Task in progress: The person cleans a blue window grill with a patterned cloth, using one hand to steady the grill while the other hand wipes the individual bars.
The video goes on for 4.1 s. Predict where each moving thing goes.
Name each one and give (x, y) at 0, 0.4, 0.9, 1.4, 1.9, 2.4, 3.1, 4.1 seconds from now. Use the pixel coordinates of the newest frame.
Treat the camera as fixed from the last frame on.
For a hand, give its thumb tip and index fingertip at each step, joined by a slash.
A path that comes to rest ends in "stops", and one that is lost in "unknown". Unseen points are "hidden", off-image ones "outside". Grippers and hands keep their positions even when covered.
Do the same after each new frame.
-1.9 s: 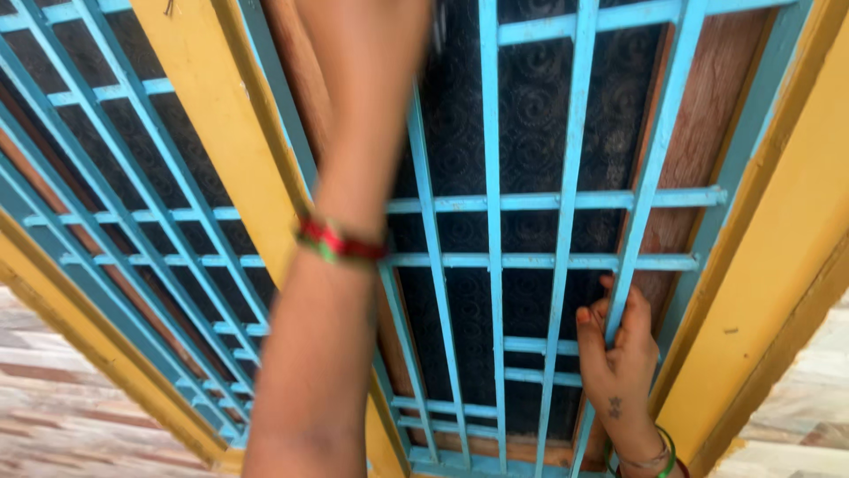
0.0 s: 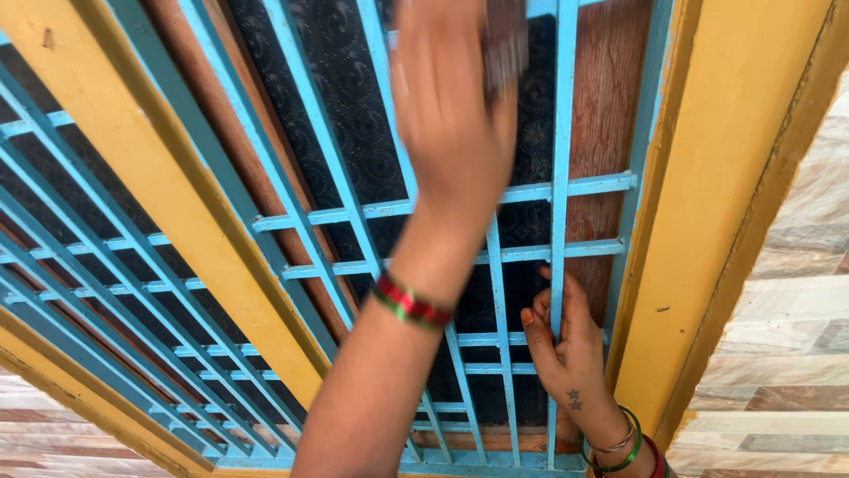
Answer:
dark patterned cloth: (501, 46) (533, 253) (621, 96) (548, 318) (527, 412) (494, 278) (574, 276) (517, 444)
left hand: (504, 75)/(477, 39) (533, 276)/(536, 239) (584, 95)/(606, 38) (536, 355)/(535, 314) (499, 416)/(497, 354) (443, 352)/(389, 296) (412, 325)/(388, 296) (411, 319)/(382, 290)
right hand: (529, 311)/(550, 267) (538, 312)/(562, 270) (541, 316)/(558, 278) (568, 358)/(607, 317) (511, 459)/(516, 349) (508, 332)/(497, 292) (548, 310)/(568, 277) (512, 449)/(516, 425)

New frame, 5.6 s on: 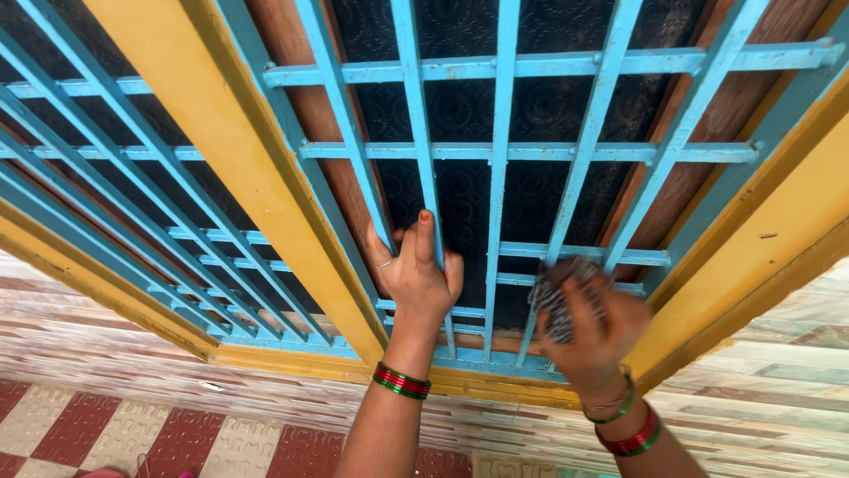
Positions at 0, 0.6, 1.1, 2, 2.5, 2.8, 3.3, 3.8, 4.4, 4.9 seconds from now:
dark patterned cloth: (566, 297) (569, 291) (548, 326) (494, 336) (567, 282) (529, 367) (547, 370) (526, 314) (513, 292) (491, 288)
left hand: (445, 242)/(423, 210) (441, 237)/(420, 203) (440, 238)/(417, 206) (389, 236)/(380, 211) (380, 233)/(397, 240) (379, 231)/(396, 245) stops
right hand: (542, 317)/(566, 296) (544, 310)/(567, 289) (535, 335)/(556, 308) (481, 352)/(479, 326) (540, 302)/(557, 282) (533, 375)/(528, 349) (539, 380)/(540, 360) (516, 329)/(517, 310) (517, 302)/(521, 279) (478, 303)/(456, 299)

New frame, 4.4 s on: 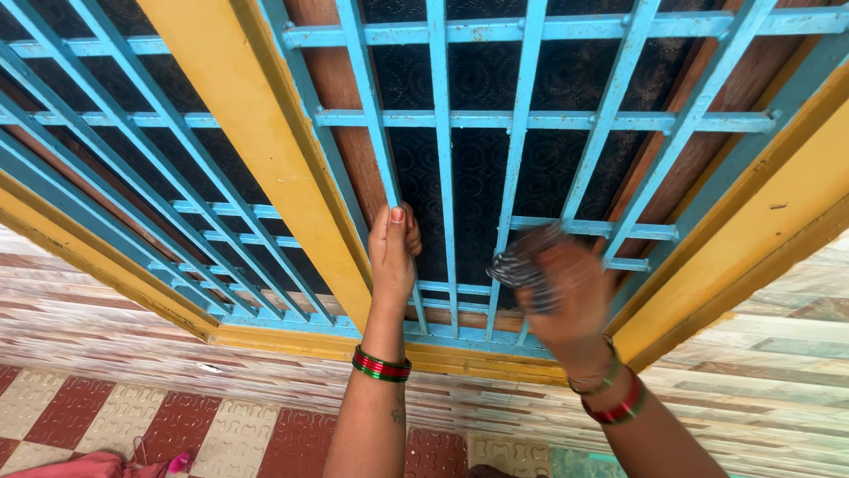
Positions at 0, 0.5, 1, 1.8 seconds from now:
dark patterned cloth: (528, 268) (504, 266) (491, 269) (494, 328)
right hand: (530, 279)/(538, 255) (490, 281)/(471, 275) (491, 288)/(481, 269) (486, 341)/(475, 328)

